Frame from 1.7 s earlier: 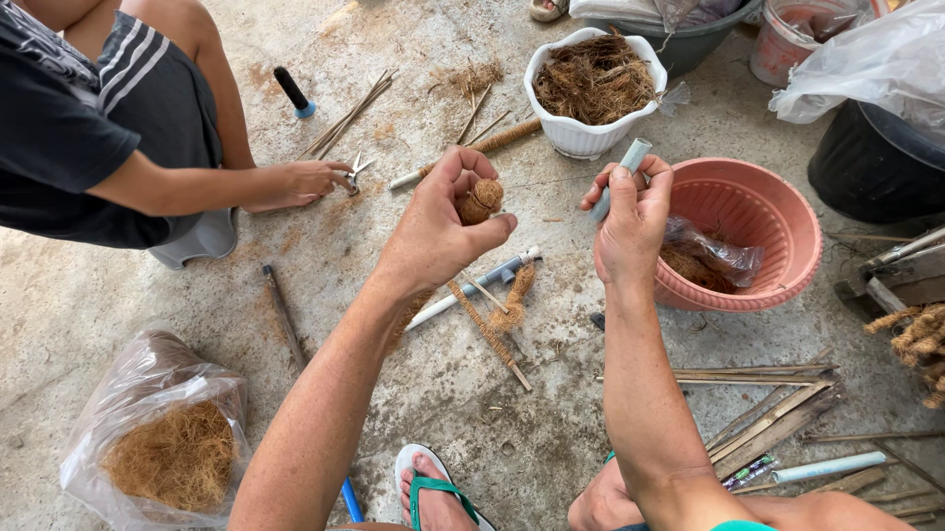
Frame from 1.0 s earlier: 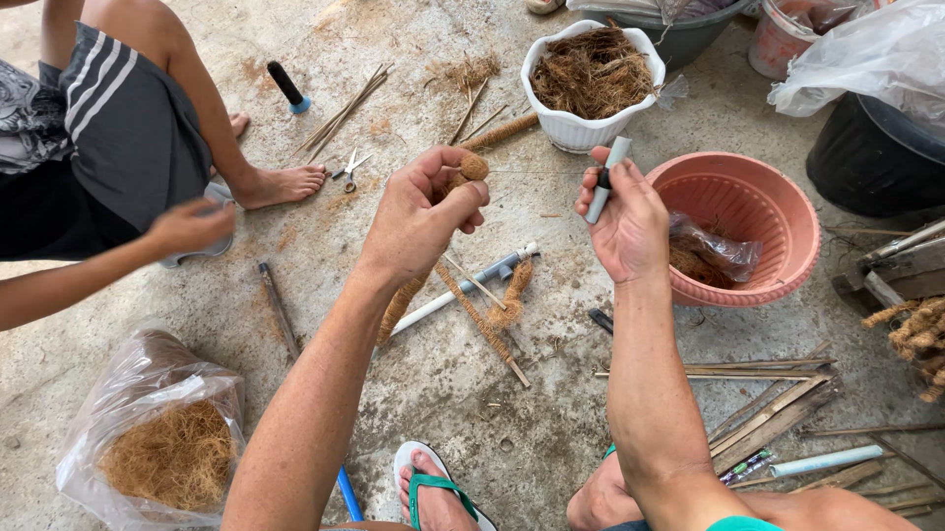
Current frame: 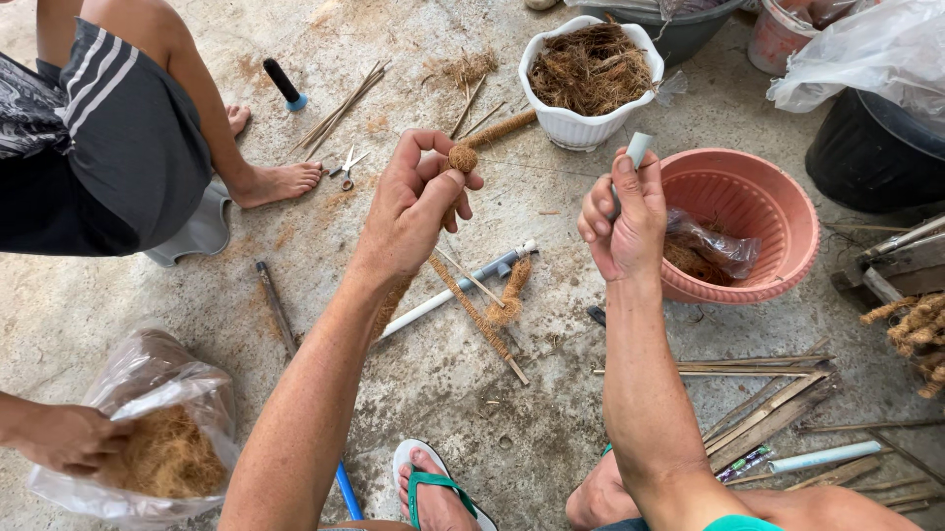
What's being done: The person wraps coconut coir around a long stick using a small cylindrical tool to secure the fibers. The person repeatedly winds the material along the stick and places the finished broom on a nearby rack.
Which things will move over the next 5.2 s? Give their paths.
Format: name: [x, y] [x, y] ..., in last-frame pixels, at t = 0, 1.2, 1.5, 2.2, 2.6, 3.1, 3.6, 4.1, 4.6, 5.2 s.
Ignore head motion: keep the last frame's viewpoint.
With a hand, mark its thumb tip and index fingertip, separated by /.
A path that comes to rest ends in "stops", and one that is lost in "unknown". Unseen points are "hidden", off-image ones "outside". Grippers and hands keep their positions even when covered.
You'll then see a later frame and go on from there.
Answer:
short grey pipe spool with black thread: [626, 174] [618, 180] [609, 174] [574, 191] [566, 198] [558, 204] [558, 204] [547, 207] stops
slim coir-wrapped pole: [419, 240] [425, 241] [423, 242] [424, 239] [425, 241] [443, 220] [470, 217] [478, 224] [487, 225] [493, 225]
left hand: [455, 176]/[454, 156] [460, 191]/[460, 157] [476, 193]/[456, 167] [464, 180]/[461, 157] [481, 189]/[461, 150] [485, 192]/[477, 165] [505, 211]/[498, 187] [523, 219]/[512, 189] [525, 218]/[525, 189] [530, 228]/[512, 201]
right hand: [629, 157]/[620, 152] [622, 161]/[615, 160] [632, 158]/[596, 151] [583, 175]/[570, 165] [592, 179]/[556, 166] [558, 184]/[552, 172] [566, 185]/[564, 180] [563, 188]/[543, 165] [585, 179]/[543, 161] [580, 187]/[546, 167]

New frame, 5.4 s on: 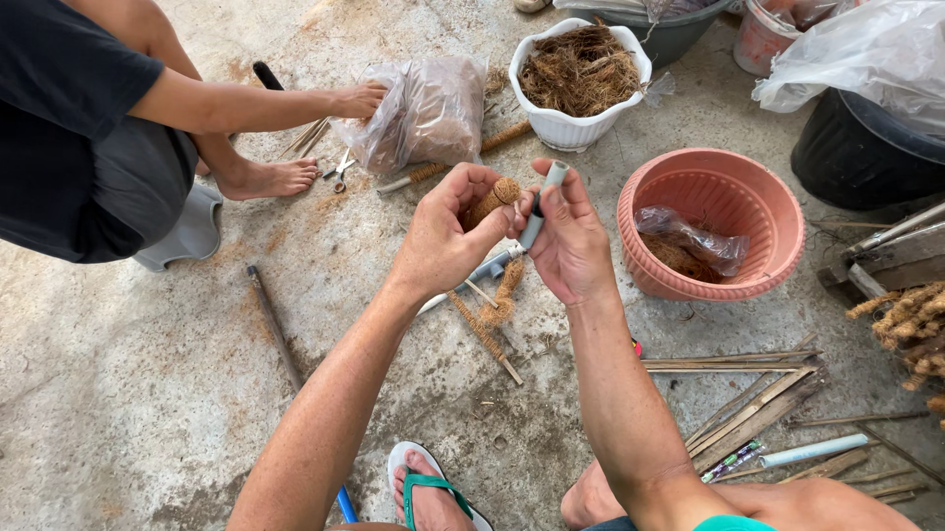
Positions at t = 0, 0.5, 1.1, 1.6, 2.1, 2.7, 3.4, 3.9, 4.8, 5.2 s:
short grey pipe spool with black thread: [540, 205] [557, 203] [577, 196] [564, 197] [568, 190] [630, 183] [548, 210] [547, 212] [544, 198] [534, 202]
slim coir-wrapped pole: [475, 218] [483, 214] [486, 221] [481, 218] [474, 212] [423, 187] [477, 217] stops
left hand: [513, 206]/[509, 184] [516, 209]/[512, 183] [521, 228]/[498, 188] [512, 228]/[489, 187] [495, 216]/[502, 181] [466, 168]/[454, 150] [517, 222]/[517, 211] [508, 235]/[524, 199] [519, 220]/[519, 217] [519, 220]/[518, 222]
right hand: [553, 189]/[539, 163] [584, 175]/[552, 163] [574, 183]/[569, 162] [565, 189]/[565, 169] [579, 178]/[566, 154] [645, 154]/[617, 167] [561, 197]/[520, 172] [560, 202]/[528, 183] [560, 186]/[534, 160] [532, 203]/[533, 181]

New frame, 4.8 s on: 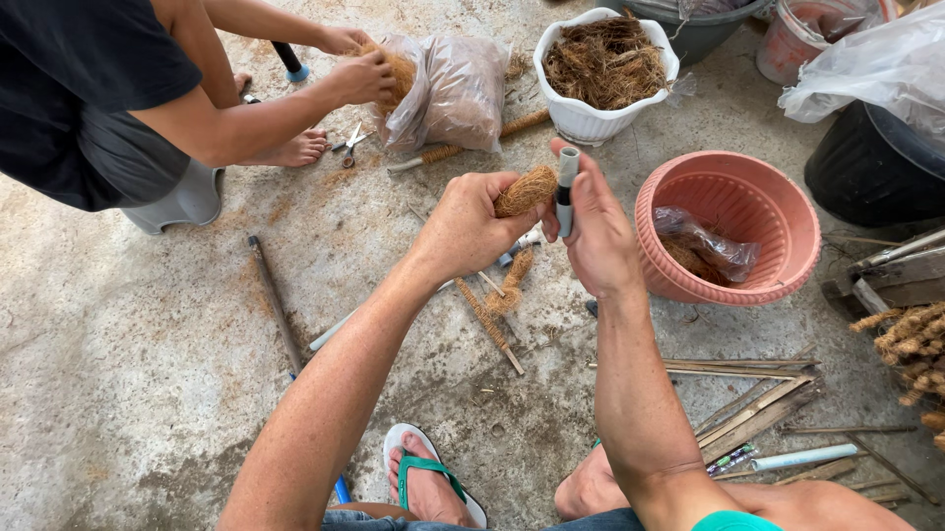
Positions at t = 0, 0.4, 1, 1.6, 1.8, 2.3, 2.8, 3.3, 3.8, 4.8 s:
short grey pipe spool with black thread: [565, 192] [556, 195] [554, 195] [589, 199] [589, 212] [576, 231] [582, 253] [620, 272] [634, 258] [675, 256]
slim coir-wrapped pole: [502, 205] [502, 204] [501, 201] [454, 181] [374, 154] [162, 342] [201, 330] [204, 327] [197, 349] hidden
left hand: [541, 212]/[540, 208] [541, 211]/[539, 214] [537, 206]/[535, 208] [497, 164]/[495, 150] [427, 124]/[414, 139] [299, 159]/[285, 169] [228, 327]/[195, 322] [228, 338]/[200, 321] [231, 357]/[164, 356] [659, 249]/[664, 250]
right hand: [584, 181]/[558, 152] [555, 196]/[557, 173] [569, 187]/[539, 171] [585, 194]/[585, 178] [581, 205]/[583, 194] [571, 223]/[572, 213] [577, 245]/[576, 237] [617, 262]/[616, 254] [633, 248]/[626, 243] [679, 267]/[681, 233]

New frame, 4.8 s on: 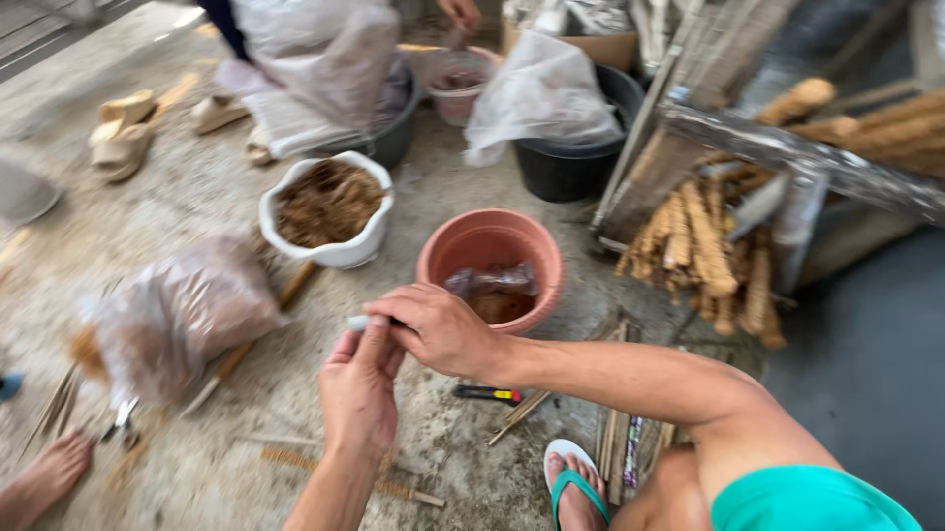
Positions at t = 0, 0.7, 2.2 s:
short grey pipe spool with black thread: [387, 322] [319, 264] [364, 214]
left hand: [374, 322]/[382, 316] [303, 254]/[306, 243] [351, 195]/[359, 185]
right hand: [391, 332]/[371, 307] [719, 119]/[722, 106] outside

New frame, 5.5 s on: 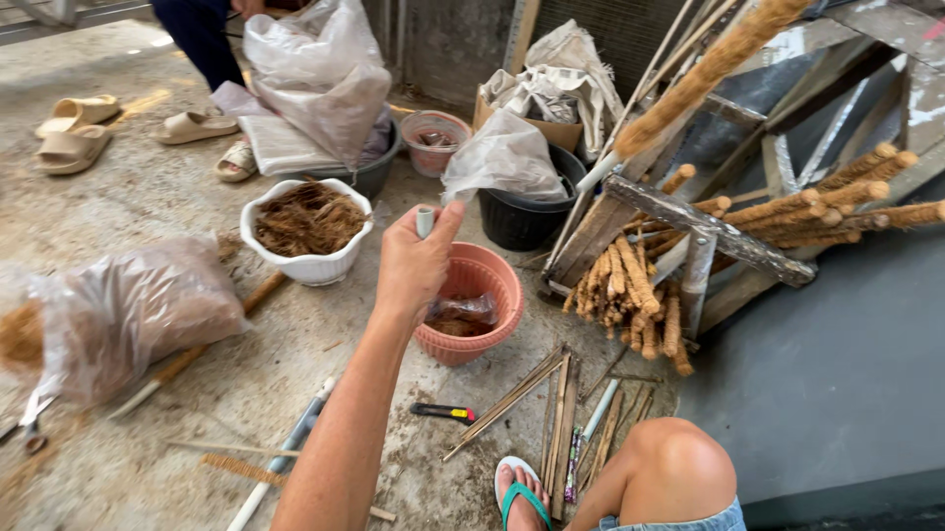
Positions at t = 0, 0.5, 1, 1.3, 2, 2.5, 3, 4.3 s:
short grey pipe spool with black thread: [425, 226] [432, 272] [331, 383] [214, 438] [121, 472] [95, 477] [71, 520] outside
long coir-wrapped pole with grey pipe end: hidden [542, 99] [325, 210] [93, 298] outside outside outside outside
left hand: [455, 206]/[455, 227] [478, 293]/[465, 249] [362, 372]/[358, 375] [248, 411]/[252, 420] [163, 423]/[174, 462] [132, 422]/[148, 444] [99, 460]/[122, 488] [67, 508]/outside

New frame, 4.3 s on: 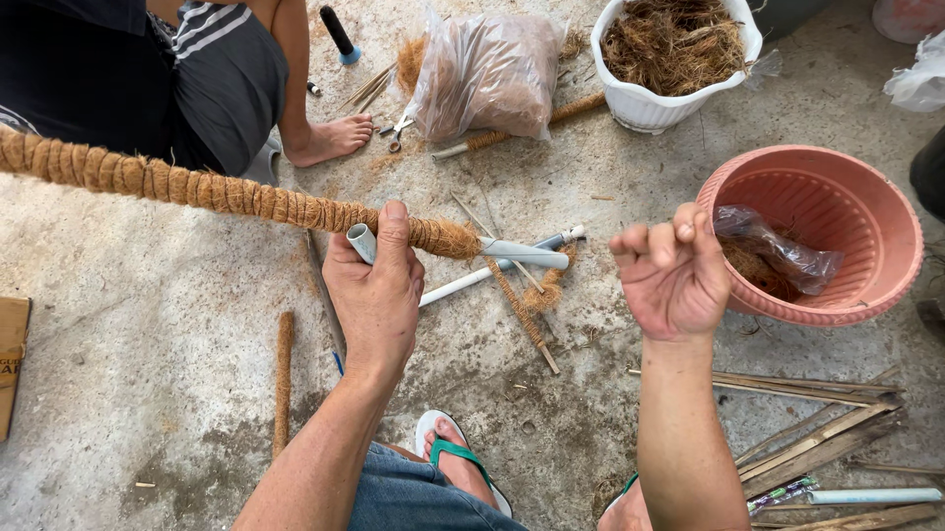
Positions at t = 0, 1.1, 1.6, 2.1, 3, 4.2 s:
short grey pipe spool with black thread: [365, 245] [344, 246] [423, 259] [384, 246] [433, 262] [403, 246]
long coir-wrapped pole with grey pipe end: [229, 195] [237, 215] [262, 189] [254, 199] [266, 197] [255, 199]
left hand: [391, 207]/[391, 234] [367, 207]/[369, 240] [451, 228]/[449, 247] [414, 214]/[414, 236] [461, 232]/[460, 247] [432, 210]/[435, 238]
right hand: [702, 217]/[680, 236] [622, 233]/[621, 233] [525, 277]/[528, 261] [653, 226]/[655, 225] [519, 285]/[529, 279] [525, 277]/[547, 245]

